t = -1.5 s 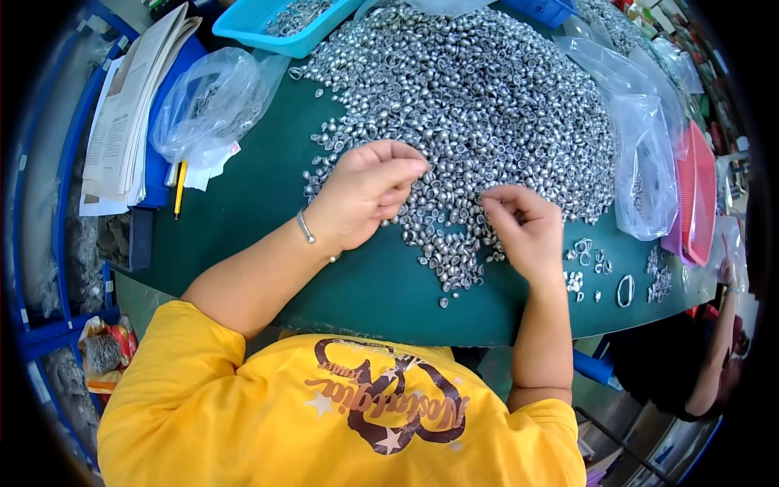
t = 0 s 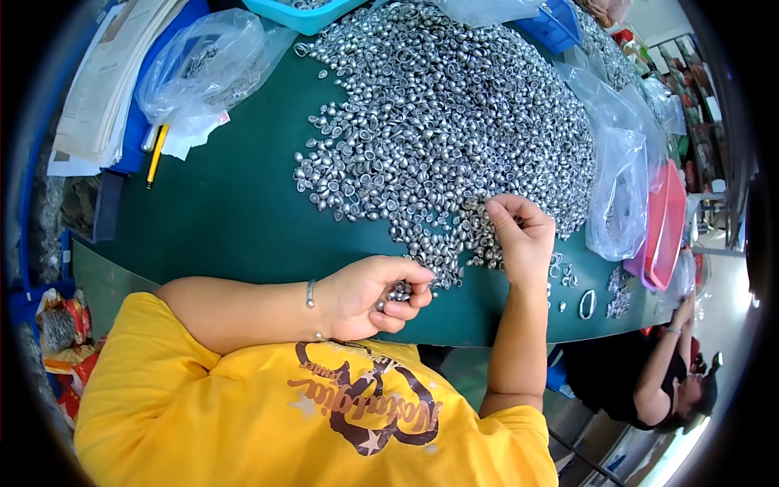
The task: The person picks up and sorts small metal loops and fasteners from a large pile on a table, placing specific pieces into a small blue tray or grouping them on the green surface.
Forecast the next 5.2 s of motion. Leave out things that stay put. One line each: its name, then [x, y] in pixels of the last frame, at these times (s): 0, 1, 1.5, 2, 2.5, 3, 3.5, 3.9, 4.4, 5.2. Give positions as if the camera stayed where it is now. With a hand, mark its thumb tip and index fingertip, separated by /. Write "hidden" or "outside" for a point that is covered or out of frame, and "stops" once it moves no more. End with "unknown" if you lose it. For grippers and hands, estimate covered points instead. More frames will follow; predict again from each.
handful of silver metal caps: [397, 293] [395, 293] [393, 289] [394, 291] [394, 291] [394, 291] [394, 291] [392, 288] [392, 277] [390, 277]
small bunch of silver metal caps: hidden hidden [528, 239] [529, 241] [531, 243] [533, 245] [540, 242] [532, 251] [516, 269] [517, 280]
left hand: [425, 273]/[418, 293] [424, 273]/[414, 294] [424, 270]/[412, 287] [422, 269]/[413, 286] [423, 270]/[412, 288] [421, 270]/[413, 287] [421, 270]/[413, 287] [420, 267]/[410, 287] [416, 250]/[420, 275] [413, 251]/[414, 274]
right hand: [489, 206]/[489, 202] [528, 209]/[521, 216] [510, 234]/[510, 231] [504, 210]/[508, 201] [513, 230]/[514, 218] [531, 227]/[522, 222] [546, 224]/[540, 215] [507, 237]/[507, 230] [493, 249]/[496, 243] [521, 253]/[513, 258]

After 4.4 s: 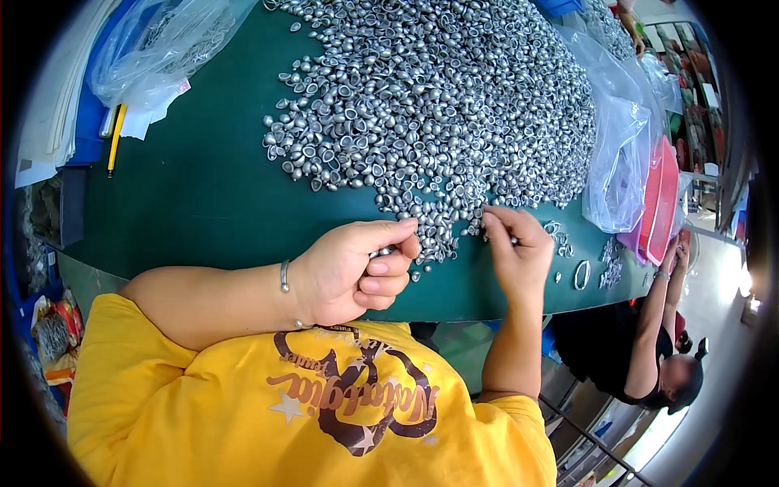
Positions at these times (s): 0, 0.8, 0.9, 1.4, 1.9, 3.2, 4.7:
small bunch of silver metal caps: [514, 240] [517, 253] [517, 247] [513, 237] hidden [526, 227] hidden
right hand: [489, 217]/[492, 211] [521, 224]/[513, 230] [526, 229]/[513, 231] [488, 225]/[482, 221] [503, 216]/[492, 222] [524, 214]/[522, 210] [507, 254]/[504, 249]

